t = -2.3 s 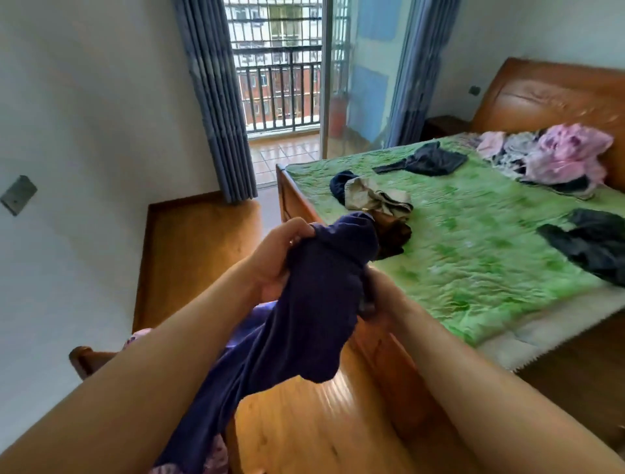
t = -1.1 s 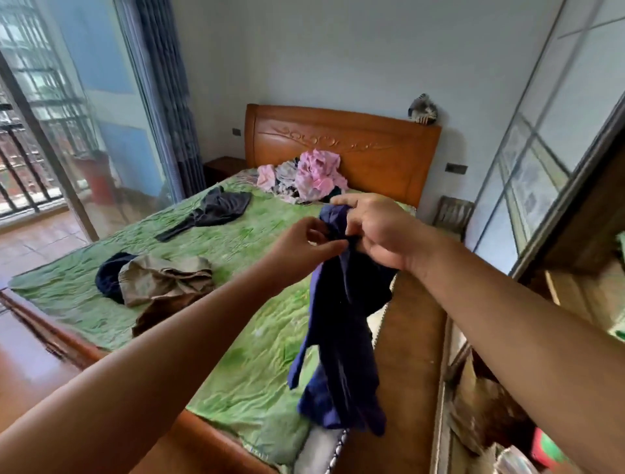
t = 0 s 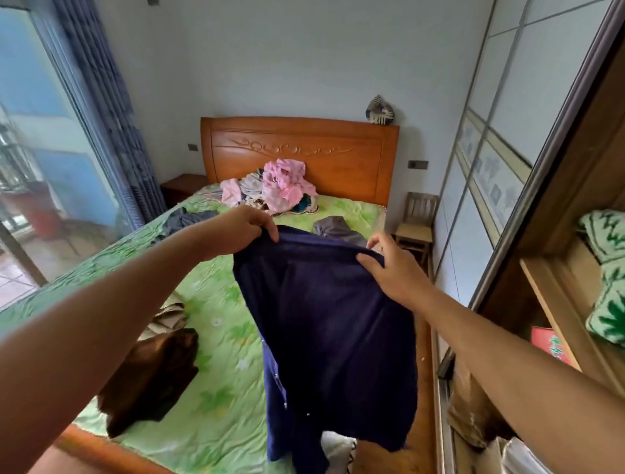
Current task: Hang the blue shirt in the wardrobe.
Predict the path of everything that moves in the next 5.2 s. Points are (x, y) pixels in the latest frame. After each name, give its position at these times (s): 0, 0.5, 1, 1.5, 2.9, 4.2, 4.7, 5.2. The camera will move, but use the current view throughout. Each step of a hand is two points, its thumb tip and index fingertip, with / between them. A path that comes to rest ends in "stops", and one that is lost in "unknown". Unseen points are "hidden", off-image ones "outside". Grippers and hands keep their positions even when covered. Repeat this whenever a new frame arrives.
blue shirt: (332, 337) (316, 344) (361, 315) (429, 301) (563, 168) outside outside outside
left hand: (250, 233)/(274, 243) (248, 241)/(256, 237) (306, 227)/(323, 221) (342, 214)/(351, 211) (567, 145)/(567, 145) outside outside outside
right hand: (358, 253)/(368, 251) (391, 264)/(391, 260) (469, 205)/(450, 197) (506, 200)/(507, 196) outside outside outside outside

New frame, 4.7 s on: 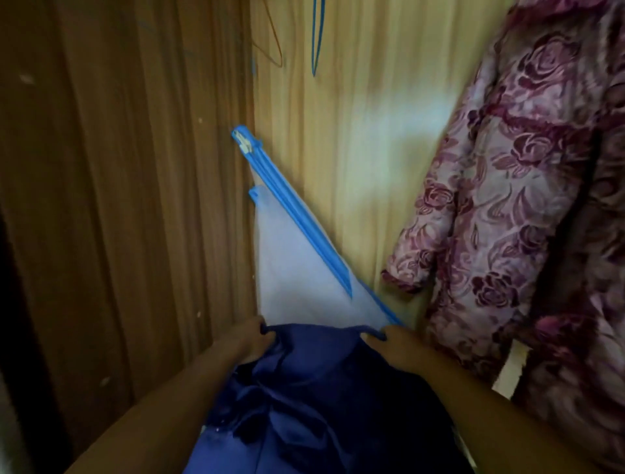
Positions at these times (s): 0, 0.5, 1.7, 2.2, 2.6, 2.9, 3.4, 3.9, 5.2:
blue shirt: (327, 406) (331, 421) (331, 421) (331, 421) (331, 421) (331, 421) (318, 465) (329, 439) (352, 417)
blue wire hanger: (317, 34) (317, 34) outside (348, 159) (282, 214) (287, 315) (257, 326) (283, 330) (356, 253)
left hand: (271, 331)/(264, 331) (287, 306)/(279, 298) (253, 28)/(262, 18) (286, 110)/(286, 150) (294, 250)/(287, 254) (298, 262)/(300, 260) (288, 290)/(285, 295) (308, 290)/(311, 282) (283, 348)/(291, 345)
right hand: (362, 333)/(382, 352) (353, 297)/(372, 297) outside outside (242, 239)/(268, 205) (329, 261)/(347, 261) (388, 384)/(393, 389) (350, 267)/(351, 283) (411, 234)/(413, 242)

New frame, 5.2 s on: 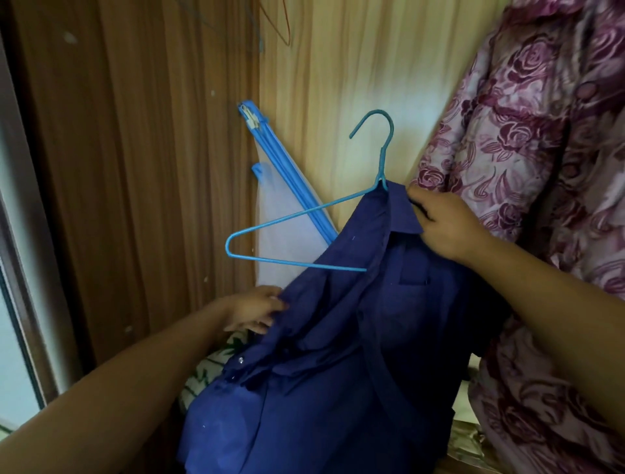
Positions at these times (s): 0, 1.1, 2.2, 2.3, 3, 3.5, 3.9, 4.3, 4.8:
blue shirt: (352, 357) (366, 187) (398, 92) (400, 82) (394, 45) (372, 51) (381, 44) (367, 60) (435, 61)
blue wire hanger: (356, 225) (382, 99) outside outside outside outside outside outside outside
left hand: (287, 308)/(293, 306) (308, 113)/(345, 71) outside outside outside outside outside outside outside
right hand: (407, 206)/(408, 213) (460, 101)/(446, 115) (494, 11)/(498, 15) (484, 2)/(486, 15) outside (477, 0)/(471, 8) (491, 6)/(484, 14) outside/(481, 1) (515, 4)/(521, 7)

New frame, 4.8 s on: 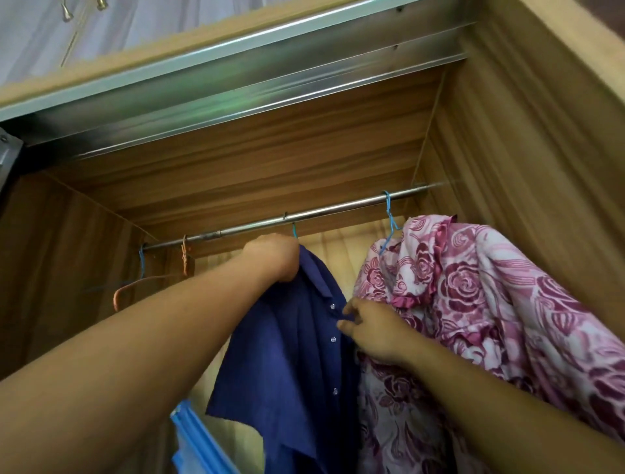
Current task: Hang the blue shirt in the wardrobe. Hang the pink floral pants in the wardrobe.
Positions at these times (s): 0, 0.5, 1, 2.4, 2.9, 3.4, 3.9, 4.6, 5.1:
blue shirt: (298, 362) (273, 373) (273, 373) (273, 373) hidden hidden hidden hidden hidden
left hand: (285, 263)/(288, 254) (263, 290)/(228, 292) outside unknown
right hand: (337, 320)/(344, 316) (295, 325)/(313, 329) outside unknown

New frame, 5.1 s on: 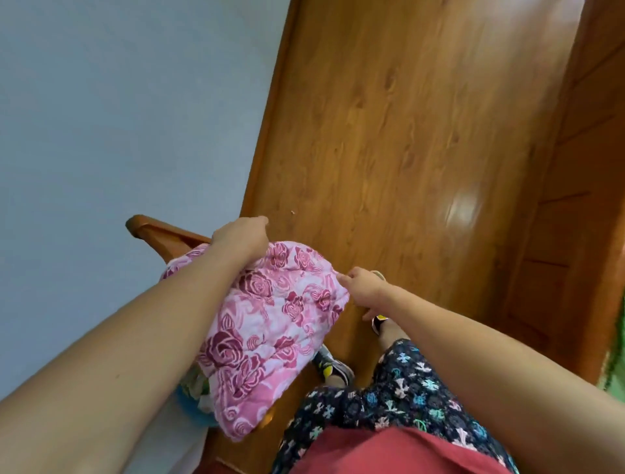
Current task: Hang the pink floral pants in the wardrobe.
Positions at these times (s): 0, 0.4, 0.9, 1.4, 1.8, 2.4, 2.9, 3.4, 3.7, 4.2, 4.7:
pink floral pants: (269, 323) (258, 338) (279, 286) (173, 326) (113, 403) (104, 460) outside hidden hidden hidden hidden
left hand: (255, 240)/(265, 225) (287, 271)/(272, 275) (274, 265)/(300, 224) outside/(27, 286) outside outside unknown
right hand: (339, 273)/(349, 279) (333, 274)/(351, 292) (350, 212)/(332, 211) (69, 333)/(101, 297) unknown

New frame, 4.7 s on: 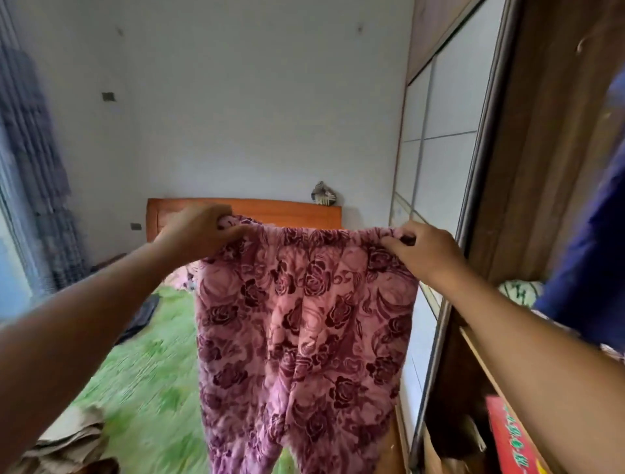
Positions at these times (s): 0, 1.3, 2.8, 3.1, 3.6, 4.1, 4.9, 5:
pink floral pants: (303, 347) (447, 224) (552, 227) (547, 275) (549, 286) (572, 234) hidden hidden
orange wire hanger: (598, 54) (598, 54) (598, 54) (598, 54) (598, 54) (598, 54) (610, 40) (621, 32)
left hand: (252, 229)/(217, 233) (452, 182)/(438, 186) (596, 167)/(586, 174) (565, 246)/(573, 244) (568, 266)/(589, 252) (589, 163)/(593, 163) (590, 34)/(601, 23) (584, 31)/(598, 19)
right hand: (380, 238)/(395, 244) (533, 194)/(542, 200) outside outside (613, 279)/(621, 273) outside outside outside

